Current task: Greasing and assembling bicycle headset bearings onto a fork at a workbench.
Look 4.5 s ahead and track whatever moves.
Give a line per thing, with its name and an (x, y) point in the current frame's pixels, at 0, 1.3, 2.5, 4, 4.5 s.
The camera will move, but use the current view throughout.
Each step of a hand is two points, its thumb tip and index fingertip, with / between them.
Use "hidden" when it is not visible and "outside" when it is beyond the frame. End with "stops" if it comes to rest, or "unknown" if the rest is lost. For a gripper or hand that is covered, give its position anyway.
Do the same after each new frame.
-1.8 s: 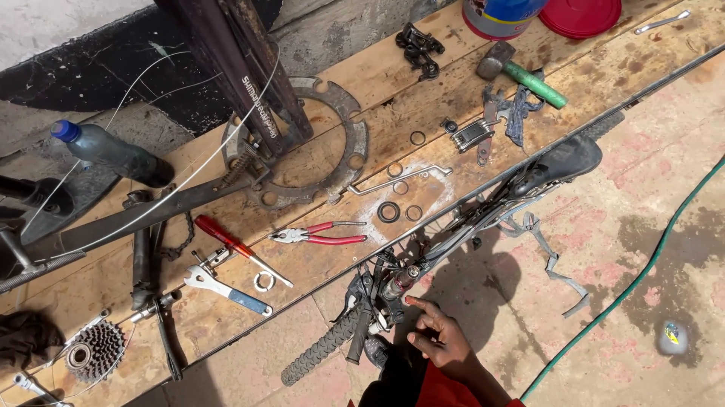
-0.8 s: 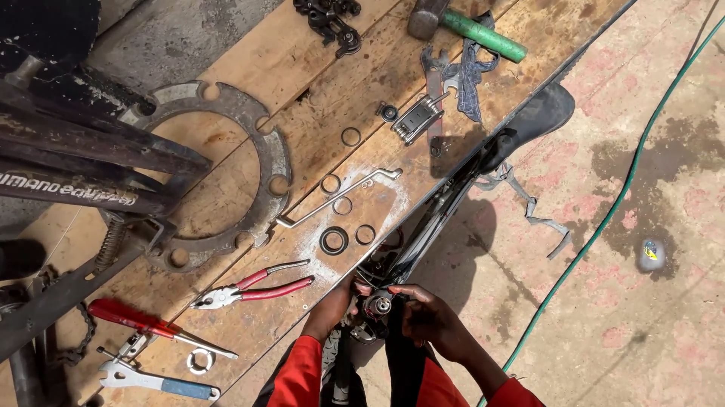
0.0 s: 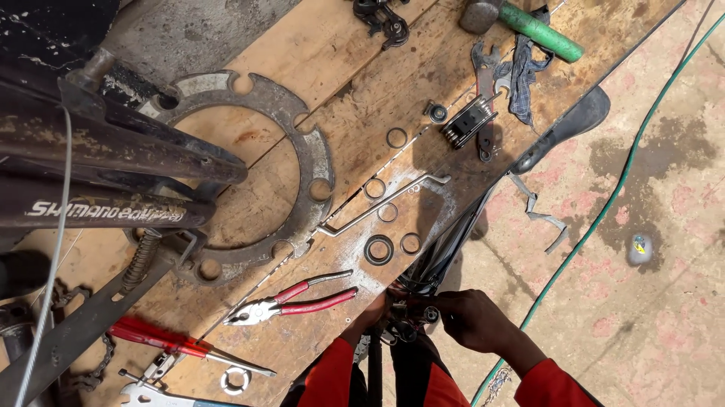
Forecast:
left hand: (390, 289)/(396, 281) (403, 273)/(410, 276) (386, 275)/(407, 302) (385, 304)/(399, 311) (354, 382)/(357, 355)
right hand: (452, 320)/(412, 301) (405, 373)/(424, 321) (452, 348)/(433, 301) (422, 392)/(417, 335) (520, 394)/(460, 345)

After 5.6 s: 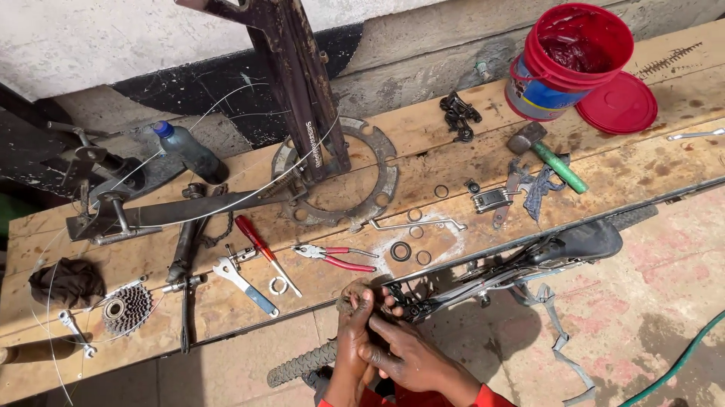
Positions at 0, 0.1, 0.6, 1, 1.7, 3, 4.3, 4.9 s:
black headset bearing ring: (400, 251) (400, 251) (399, 250) (392, 300) (394, 293) (432, 342) (395, 339) (394, 338)
small brown rag: (349, 303) (337, 307) (330, 333) (388, 349) (444, 316) (430, 377) (384, 345) (410, 356)
left hand: (357, 292)/(359, 291) (349, 291)/(351, 311) (345, 325)/(340, 302) (389, 307)/(396, 284) (382, 296)/(398, 273) (438, 353)/(448, 326) (399, 353)/(399, 321) (393, 349)/(399, 319)
right hand: (370, 345)/(360, 314) (373, 350)/(361, 342) (400, 260)/(404, 242) (399, 301)/(401, 288) (448, 313)/(454, 321) (443, 349)/(432, 340) (411, 345)/(405, 336) (411, 345)/(414, 346)

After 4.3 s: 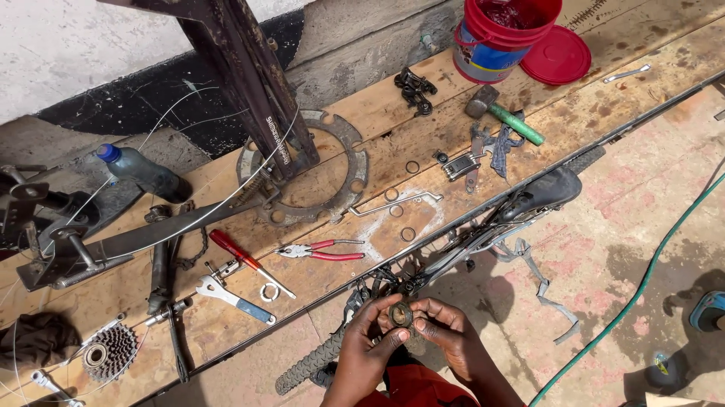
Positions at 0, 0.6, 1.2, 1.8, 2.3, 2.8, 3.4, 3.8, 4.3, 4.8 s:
black headset bearing ring: (400, 314) (399, 314) (407, 324) (397, 309) (369, 295) (357, 303) (340, 313) (339, 316) (336, 302) (343, 301)
small brown rag: (391, 322) (418, 326) (430, 332) (419, 314) (396, 305) (369, 317) (368, 315) (367, 312) (381, 318) (382, 305)
left hand: (407, 326)/(401, 296) (402, 323)/(400, 294) (406, 328)/(419, 312) (391, 315)/(405, 299) (370, 302)/(378, 287) (360, 329)/(356, 325) (341, 317)/(352, 317) (344, 322)/(354, 319) (341, 300)/(343, 299) (348, 302)/(353, 300)
right hand: (416, 316)/(409, 309) (418, 316)/(420, 316) (427, 317)/(425, 319) (418, 311)/(419, 306) (392, 297)/(399, 298) (364, 311)/(368, 312) (364, 306)/(370, 307) (366, 301)/(370, 301) (380, 295)/(374, 279) (369, 298)/(371, 292)

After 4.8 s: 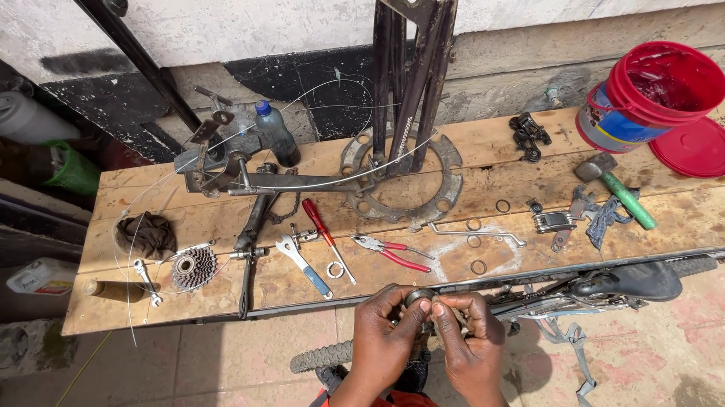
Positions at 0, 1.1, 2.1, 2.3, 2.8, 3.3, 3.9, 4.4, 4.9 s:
black headset bearing ring: (419, 300) (418, 327) (411, 330) (423, 330) (438, 329) (423, 332) (423, 372) (421, 405) outside
small brown rag: (451, 319) (435, 335) (475, 315) (468, 317) (454, 328) (472, 341) (492, 384) outside outside
left hand: (424, 302)/(428, 302) (422, 331)/(426, 331) (418, 328)/(416, 336) (424, 330)/(427, 332) (440, 326)/(448, 326) (422, 330)/(430, 329) (426, 370)/(433, 363) outside/(430, 405) outside
right hand: (441, 308)/(443, 303) (437, 324)/(437, 329) (477, 317)/(491, 312) (461, 320)/(493, 330) (457, 343)/(467, 333) (518, 355)/(514, 360) (495, 369)/(475, 347) outside outside

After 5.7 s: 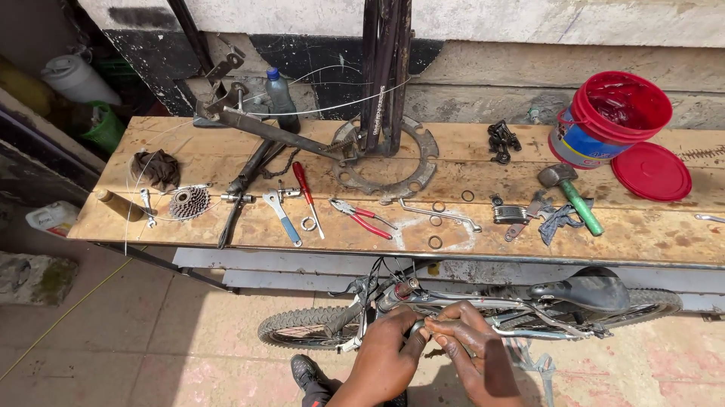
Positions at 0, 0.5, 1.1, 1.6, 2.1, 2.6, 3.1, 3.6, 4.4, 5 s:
black headset bearing ring: (419, 328) (413, 317) (396, 301) (413, 312) (409, 314) (405, 315) (400, 317) hidden hidden hidden
small brown rag: (437, 337) (426, 333) (417, 342) (432, 322) (423, 335) (419, 343) (425, 356) (418, 347) (426, 332) (429, 320)
left hand: (427, 326)/(427, 334) (413, 322)/(405, 339) (404, 301)/(407, 309) (417, 321)/(410, 321) (409, 336)/(395, 333) (417, 322)/(409, 322) (412, 326)/(390, 330) (404, 315)/(393, 318) (417, 323)/(410, 323) (434, 356)/(431, 355)
right hand: (438, 331)/(423, 328) (423, 320)/(423, 320) (416, 301)/(419, 302) (427, 308)/(433, 311) (414, 318)/(415, 322) (419, 309)/(421, 312) (417, 312)/(411, 323) (421, 306)/(419, 313) (431, 309)/(430, 311) (438, 327)/(435, 315)

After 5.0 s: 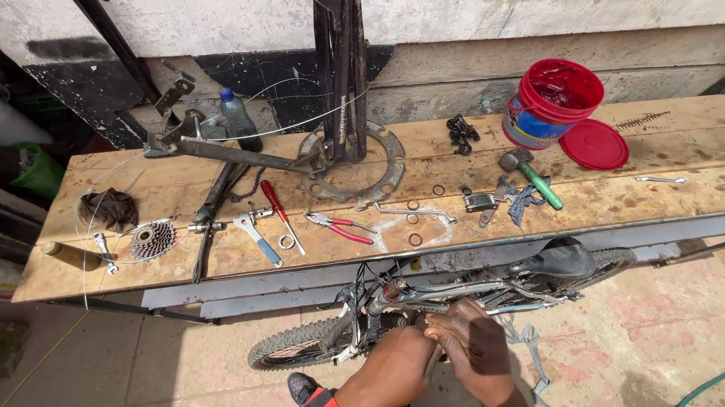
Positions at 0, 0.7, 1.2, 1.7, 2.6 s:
black headset bearing ring: hidden (419, 341) (414, 315) (402, 317) (403, 333)
small brown rag: (428, 323) (428, 348) (428, 362) (414, 343) (422, 352)
left hand: (437, 357)/(434, 356) (416, 350)/(419, 315) (427, 355)/(425, 354) (400, 321)/(396, 319) (407, 346)/(411, 319)
right hand: (438, 329)/(433, 318) (427, 336)/(423, 332) (427, 317)/(430, 318) (415, 313)/(419, 313) (407, 338)/(401, 344)

